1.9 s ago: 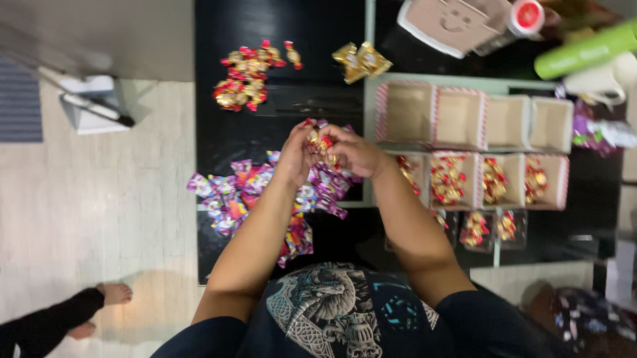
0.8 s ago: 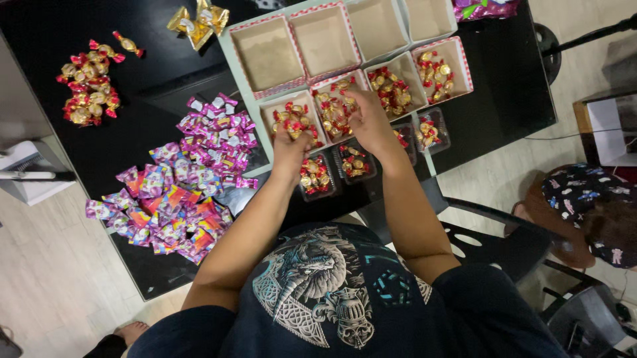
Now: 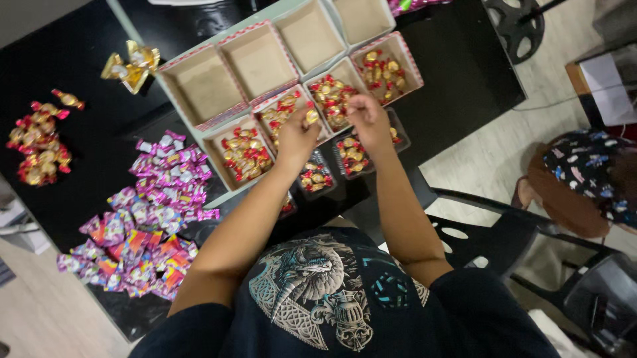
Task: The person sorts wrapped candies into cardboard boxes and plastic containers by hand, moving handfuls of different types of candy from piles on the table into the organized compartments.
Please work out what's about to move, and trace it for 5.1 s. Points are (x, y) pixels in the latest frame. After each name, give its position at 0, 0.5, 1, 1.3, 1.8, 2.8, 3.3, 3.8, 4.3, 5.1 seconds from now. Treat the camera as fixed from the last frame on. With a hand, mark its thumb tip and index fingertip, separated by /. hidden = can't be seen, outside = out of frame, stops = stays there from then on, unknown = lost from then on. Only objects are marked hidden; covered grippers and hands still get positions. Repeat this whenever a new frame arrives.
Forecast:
handful of red-and-gold candies: (43, 163) (43, 163) (43, 163) (43, 163) (43, 163) (68, 127) (138, 134) (281, 123) (297, 126) (310, 138)
left hand: (316, 125)/(312, 110) (315, 119)/(314, 106) (163, 153)/(149, 146) (116, 172)/(90, 173) (114, 155)/(61, 154) (106, 157)/(90, 150) (181, 140)/(178, 132) (267, 140)/(266, 133) (274, 147)/(272, 140) (312, 140)/(311, 137)
right hand: (349, 112)/(349, 104) (354, 114)/(354, 108) (235, 127)/(230, 119) (181, 147)/(172, 133) (113, 121)/(90, 86) (143, 110)/(141, 103) (198, 114)/(195, 111) (320, 113)/(325, 107) (335, 116)/(339, 106) (380, 106)/(386, 84)

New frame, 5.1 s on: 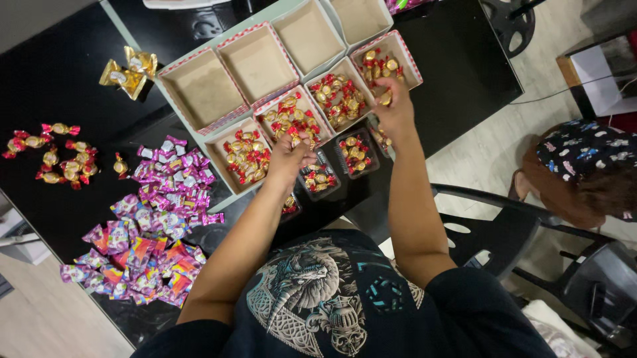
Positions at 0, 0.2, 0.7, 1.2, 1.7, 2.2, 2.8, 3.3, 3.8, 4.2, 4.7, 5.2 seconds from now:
handful of red-and-gold candies: (302, 141) (313, 140) (354, 120) hidden hidden hidden hidden hidden hidden hidden hidden hidden
handful of red-and-gold candies: (77, 167) (77, 167) (77, 167) (77, 167) (77, 167) (77, 167) (77, 167) (102, 162) (113, 159) (121, 151) (204, 139) (275, 143)
left hand: (306, 141)/(306, 138) (314, 139)/(313, 136) (346, 126)/(346, 124) (294, 132)/(289, 120) (236, 146)/(222, 135) (146, 187)/(119, 182) (140, 172)/(95, 152) (142, 165)/(129, 154) (143, 160)/(133, 152) (159, 155)/(146, 140) (213, 132)/(215, 132) (259, 142)/(255, 138)
right hand: (375, 103)/(380, 81) (393, 96)/(402, 68) (356, 127)/(353, 118) (370, 110)/(375, 87) (301, 127)/(296, 110) (193, 170)/(178, 159) (163, 150)/(156, 153) (150, 167)/(115, 144) (156, 151)/(146, 144) (165, 147)/(155, 135) (235, 141)/(230, 125) (313, 133)/(315, 118)

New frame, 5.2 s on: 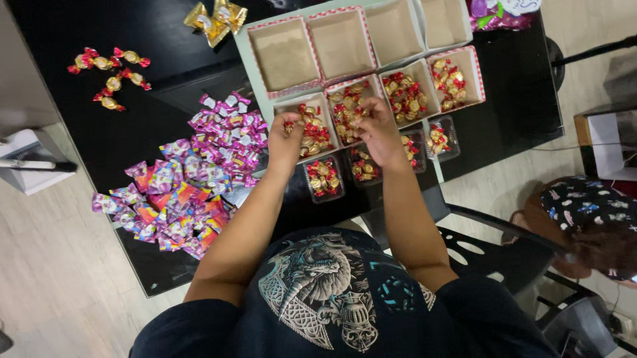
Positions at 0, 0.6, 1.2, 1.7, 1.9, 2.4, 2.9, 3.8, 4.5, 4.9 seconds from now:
handful of red-and-gold candies: (328, 121) (368, 123) (367, 129) (437, 107) (454, 87) hidden hidden hidden hidden hidden
handful of red-and-gold candies: (110, 75) (110, 75) (110, 75) (110, 75) (110, 75) (110, 75) (110, 75) (160, 89) (124, 92) (141, 99)
left hand: (300, 121)/(297, 116) (326, 136)/(322, 122) (355, 141)/(351, 121) (411, 115)/(408, 106) (427, 91)/(423, 76) (346, 100)/(341, 86) (199, 132)/(177, 121) (195, 115)/(181, 99) (152, 115)/(138, 110) (155, 115)/(142, 110)
right hand: (358, 122)/(363, 108) (388, 114)/(394, 104) (417, 117)/(425, 87) (465, 118)/(474, 106) (465, 118)/(473, 108) (396, 112)/(400, 99) (263, 123)/(257, 98) (210, 91)/(194, 84) (149, 100)/(122, 78) (174, 95)/(169, 88)

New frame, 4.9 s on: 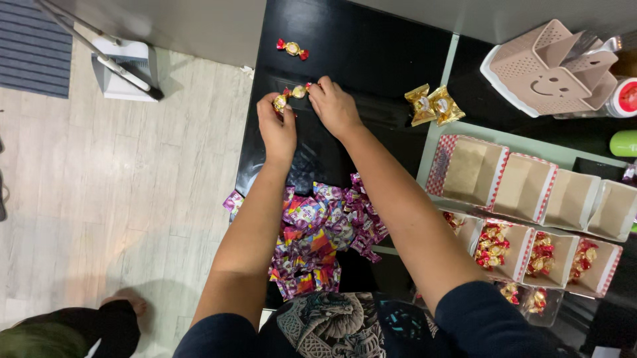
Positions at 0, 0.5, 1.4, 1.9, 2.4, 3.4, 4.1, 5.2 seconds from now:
handful of red-and-gold candies: (295, 93) (296, 102) (313, 107) (394, 180) (462, 234) (459, 250) (495, 267) hidden
left hand: (286, 106)/(280, 96) (299, 116)/(294, 104) (308, 131)/(309, 120) (374, 167)/(371, 161) (426, 215)/(423, 207) (442, 239)/(440, 226) (453, 249)/(455, 242) (420, 194)/(422, 185)
right hand: (310, 98)/(311, 91) (298, 61)/(298, 48) (313, 104)/(317, 98) (394, 165)/(389, 159) (463, 230)/(463, 222) (478, 243)/(484, 230) (481, 262)/(487, 246) (470, 218)/(479, 207)

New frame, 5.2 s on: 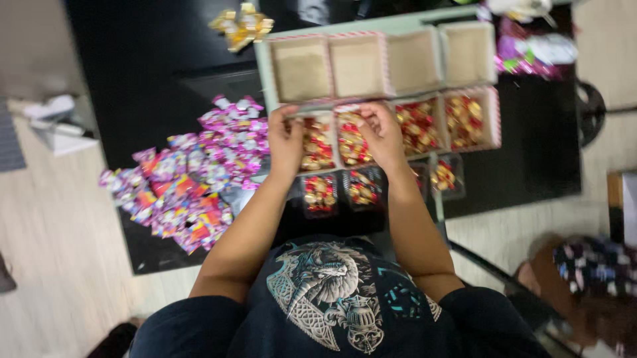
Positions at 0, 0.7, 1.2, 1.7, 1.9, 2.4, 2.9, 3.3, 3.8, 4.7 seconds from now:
pair of gold foil candy packets: (241, 26) (257, 29) (250, 68) (322, 86) (307, 87) stops
handful of purple wrapped candies: hidden hidden hidden hidden hidden hidden (264, 152) (264, 152) (279, 143) (340, 143)
purple wrapped candy: hidden hidden hidden hidden hidden hidden hidden hidden (264, 129) (298, 123)
left hand: (300, 120)/(295, 110) (226, 112)/(216, 103) (246, 114)/(240, 105) (276, 116)/(270, 106) (275, 118)/(266, 107) (208, 162)/(205, 127) (201, 146)/(188, 128) (239, 168)/(230, 151) (272, 152)/(272, 135) (306, 120)/(305, 121)
right hand: (359, 123)/(362, 109) (258, 61)/(261, 15) (257, 78)/(249, 57) (321, 94)/(324, 69) (311, 100)/(315, 81) (229, 158)/(220, 126) (266, 133)/(272, 102) (284, 170)/(283, 132) (295, 155)/(290, 140) (340, 143)/(340, 136)

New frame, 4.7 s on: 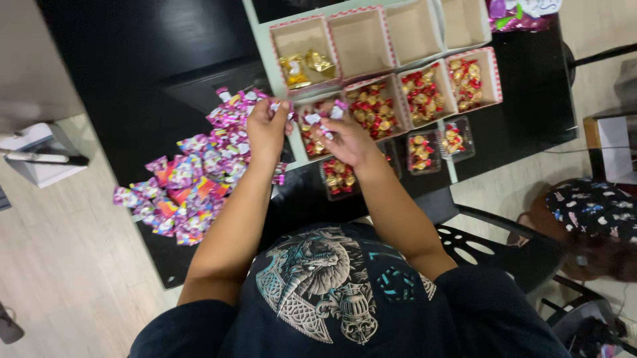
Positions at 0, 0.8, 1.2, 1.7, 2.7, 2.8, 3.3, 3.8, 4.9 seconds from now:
handful of purple wrapped candies: (324, 117) (418, 78) (410, 68) (371, 70) (346, 53) (343, 55) (364, 49) (350, 58) (337, 45)
purple wrapped candy: (280, 108) (333, 57) (334, 60) (323, 57) stops
left hand: (287, 103)/(286, 106) (321, 64)/(319, 62) (321, 69)/(320, 62) (345, 83)/(344, 78) (335, 83)/(336, 77) (333, 87)/(335, 79) (311, 74)/(311, 68) (303, 73)/(302, 67) (305, 85)/(303, 78)
right hand: (325, 122)/(324, 114) (403, 92)/(408, 84) (400, 80)/(403, 72) (365, 82)/(366, 74) (332, 64)/(339, 55) (331, 65)/(336, 53) (351, 60)/(358, 48) (346, 73)/(340, 58) (335, 58)/(337, 32)

